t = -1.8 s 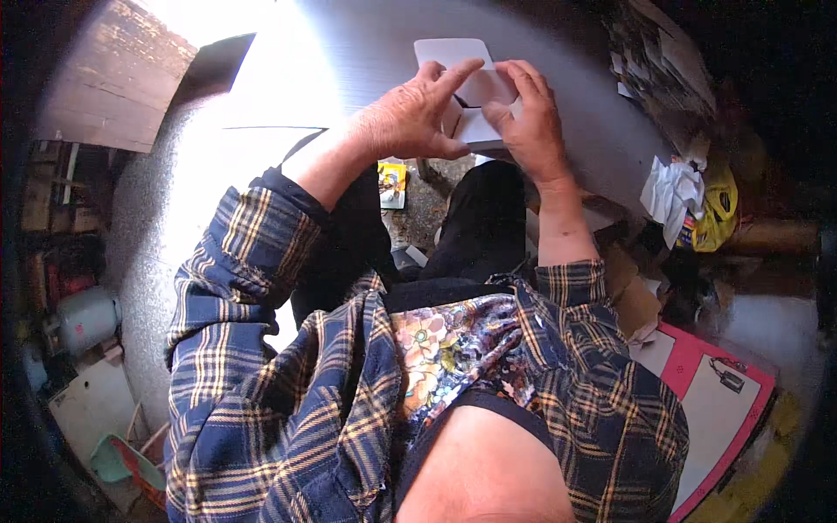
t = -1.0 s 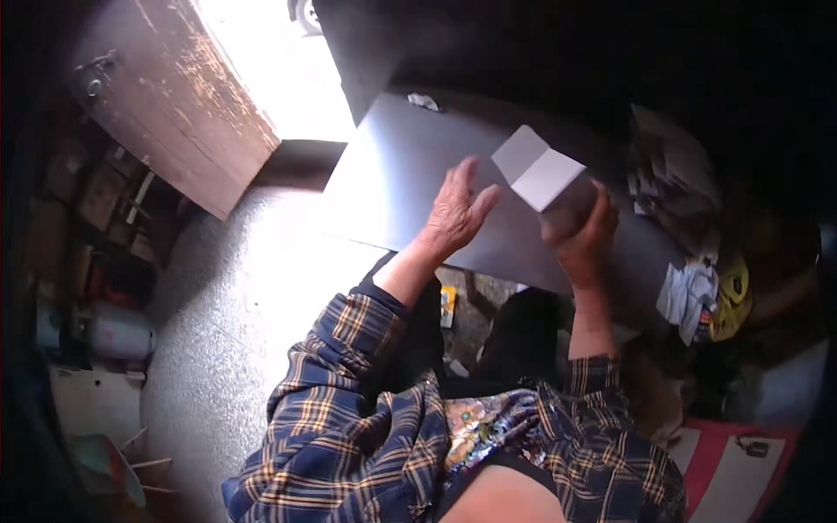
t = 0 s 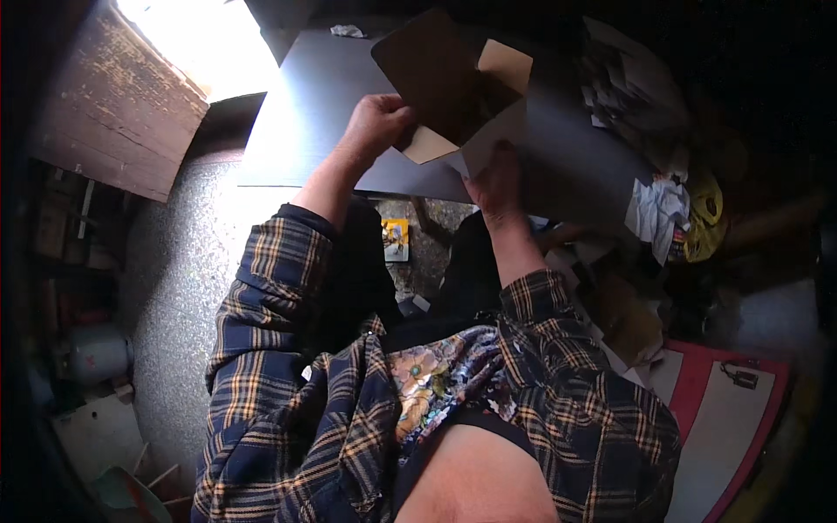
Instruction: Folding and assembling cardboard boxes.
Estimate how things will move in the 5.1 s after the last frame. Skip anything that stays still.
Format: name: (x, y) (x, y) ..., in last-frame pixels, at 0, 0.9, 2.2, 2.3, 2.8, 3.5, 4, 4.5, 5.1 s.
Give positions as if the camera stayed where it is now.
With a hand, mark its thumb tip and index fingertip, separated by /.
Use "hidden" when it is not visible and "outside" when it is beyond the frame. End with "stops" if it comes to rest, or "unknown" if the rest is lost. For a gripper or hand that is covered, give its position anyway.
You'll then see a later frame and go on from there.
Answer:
white cardboard box: (468, 107) (451, 121) (475, 120) (468, 119) (496, 108) (456, 120) (455, 118) (449, 118) (447, 121)
left hand: (416, 108)/(418, 106) (406, 131)/(409, 129) (408, 94)/(415, 100) (397, 87)/(400, 95) (412, 98)/(415, 111) (444, 146)/(418, 87) (440, 145)/(420, 80) stops
right hand: (492, 140)/(478, 134) (484, 122)/(489, 108) (476, 150)/(493, 111) (470, 152)/(494, 110) (542, 120)/(508, 118) (481, 156)/(486, 120) (479, 173)/(498, 107) (460, 171)/(493, 107) (499, 146)/(519, 108)

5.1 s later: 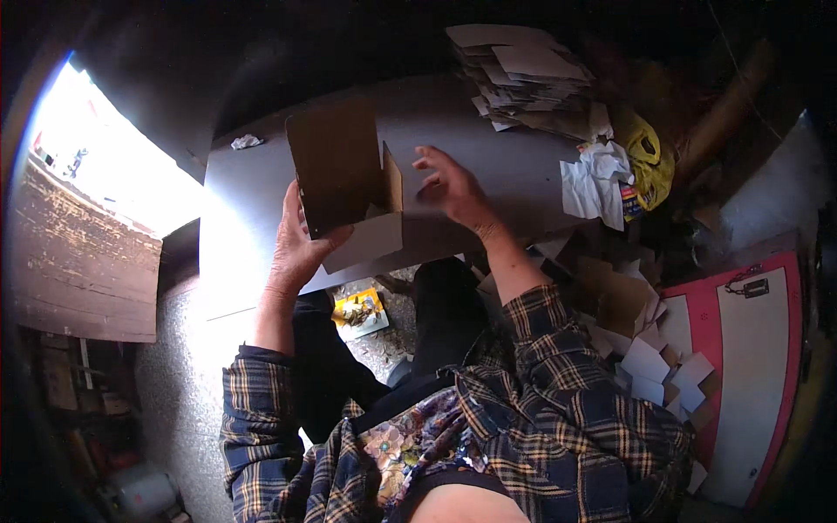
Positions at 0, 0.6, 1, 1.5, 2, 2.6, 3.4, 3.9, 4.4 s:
white cardboard box: (351, 199) (359, 204) (386, 198) (494, 210) hidden hidden hidden hidden hidden
white cardboard box: (521, 52) (521, 52) (521, 52) (521, 52) (521, 52) (522, 53) (472, 51) (375, 172) (365, 217)
left hand: (354, 231)/(313, 174) (363, 239)/(316, 174) (373, 255)/(332, 179) (385, 274)/(357, 188) (367, 272)/(367, 210) (366, 271)/(364, 221) (362, 255)/(349, 205) (265, 175)/(283, 167) (283, 190)/(315, 172)
right hand: (413, 198)/(420, 150) (405, 197)/(399, 152) (412, 166)/(419, 112) (505, 154)/(502, 127) (560, 297)/(566, 299) (527, 73)/(528, 69) (517, 80)/(514, 78) (452, 157)/(451, 155) (436, 155)/(438, 159)

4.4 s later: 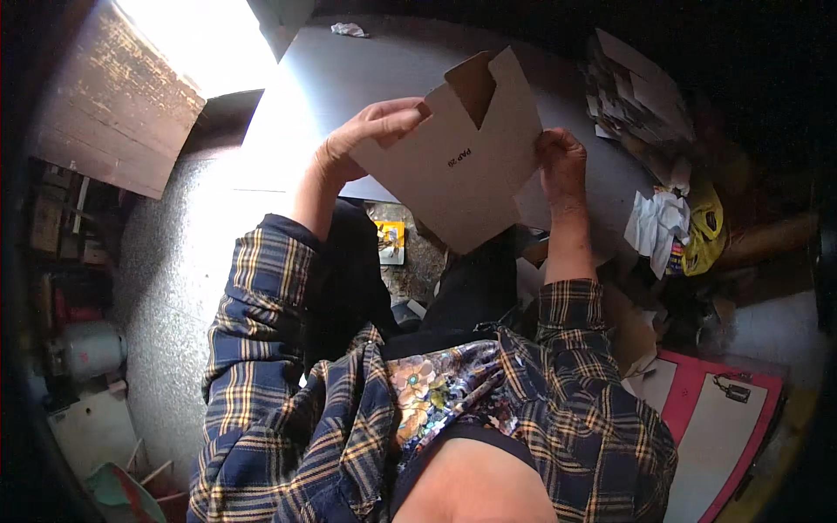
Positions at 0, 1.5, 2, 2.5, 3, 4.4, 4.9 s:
white cardboard box: (455, 157) (484, 156) (488, 157) (497, 160) (502, 128) (477, 145) (479, 141)
left hand: (406, 94)/(435, 92) (380, 91)/(382, 66) (365, 84)/(391, 60) (421, 122)/(423, 69) (454, 84)/(456, 45) (429, 99)/(431, 77) (441, 98)/(435, 79)
right hand: (544, 135)/(545, 140) (523, 128)/(523, 120) (534, 134)/(539, 123) (542, 127)/(544, 129) (550, 129)/(557, 124) (509, 127)/(521, 100) (502, 129)/(515, 123)

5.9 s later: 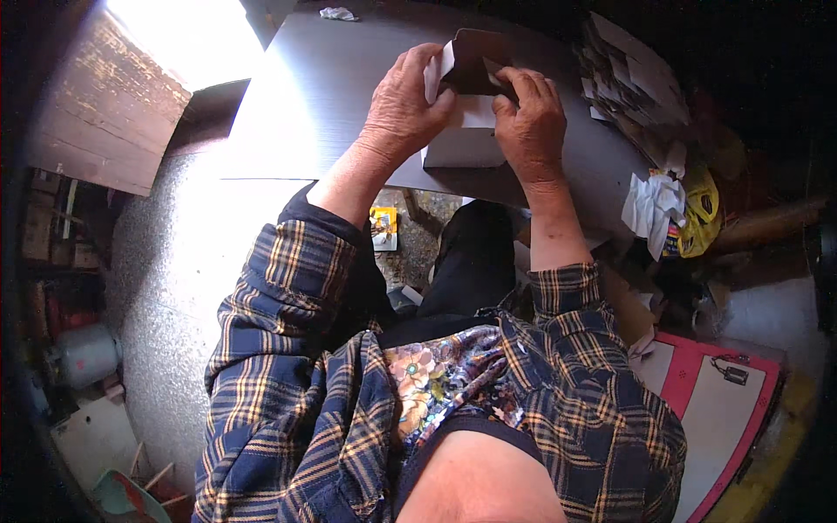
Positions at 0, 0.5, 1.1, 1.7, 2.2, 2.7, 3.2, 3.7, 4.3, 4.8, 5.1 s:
left hand: (449, 91)/(437, 50) (457, 88)/(446, 55) (487, 126)/(483, 85) (482, 124)/(476, 90) (463, 115)/(443, 59) (456, 131)/(440, 56) (457, 131)/(445, 60) (459, 131)/(446, 58) (460, 128)/(450, 58) (460, 126)/(448, 52) (461, 123)/(449, 47)
right hand: (503, 98)/(506, 70) (501, 96)/(503, 76) (498, 97)/(495, 83) (481, 53)/(477, 41) (474, 86)/(477, 64) (476, 87)/(474, 63) (482, 91)/(466, 59) (468, 86)/(462, 64) (468, 83)/(465, 72) (470, 87)/(460, 76) (481, 89)/(475, 87)

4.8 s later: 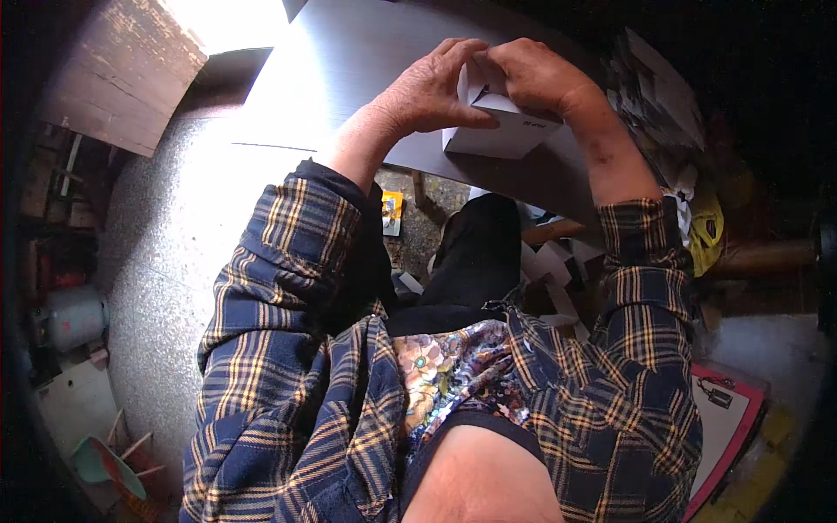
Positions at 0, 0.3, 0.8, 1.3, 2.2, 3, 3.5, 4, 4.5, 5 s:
white cardboard box: (500, 106) (501, 104) (495, 104) (505, 105) (488, 107) (529, 119) (504, 129) (491, 87) (494, 96) (497, 106)
left hand: (486, 117)/(484, 43) (487, 114)/(485, 38) (480, 119)/(479, 37) (490, 124)/(487, 38) (484, 133)/(495, 47) (487, 56)/(491, 54) (499, 111)/(494, 67) (440, 58)/(436, 58) (448, 81)/(435, 72) (461, 74)/(463, 72)
right hand: (501, 81)/(491, 69) (510, 84)/(505, 81) (501, 133)/(505, 50) (548, 106)/(549, 36) (489, 142)/(498, 54) (578, 133)/(560, 108) (549, 129)/(519, 109) (505, 119)/(515, 101) (529, 128)/(563, 91) (492, 134)/(533, 90)

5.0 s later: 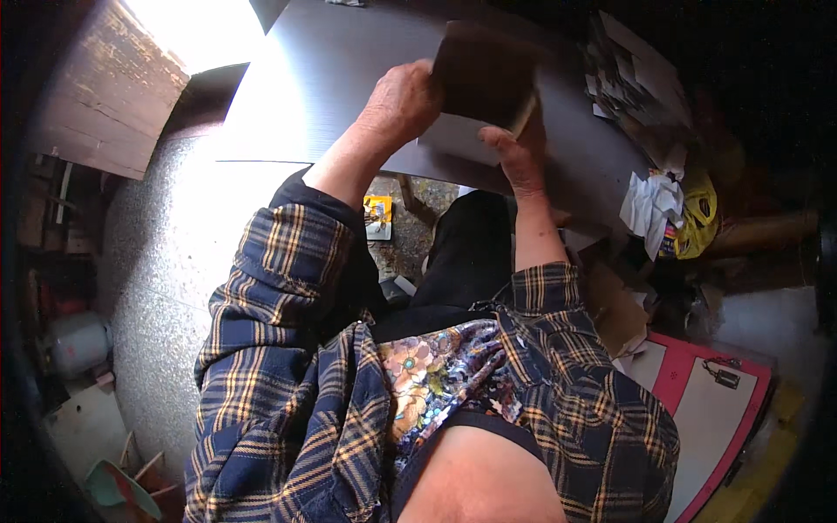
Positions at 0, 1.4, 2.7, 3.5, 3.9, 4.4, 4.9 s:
white cardboard box: (477, 102) (529, 78) (470, 47) hidden hidden hidden hidden
left hand: (438, 72)/(441, 71) (470, 61)/(467, 43) (463, 65)/(421, 33) (567, 152)/(569, 120) (520, 149)/(520, 130) (512, 156)/(512, 138) (503, 167)/(504, 149)
right hand: (474, 131)/(513, 83) (575, 102)/(552, 84) (469, 129)/(491, 109) (551, 117)/(560, 105) (640, 94)/(650, 94) (653, 80)/(660, 82) (654, 85)/(657, 85)

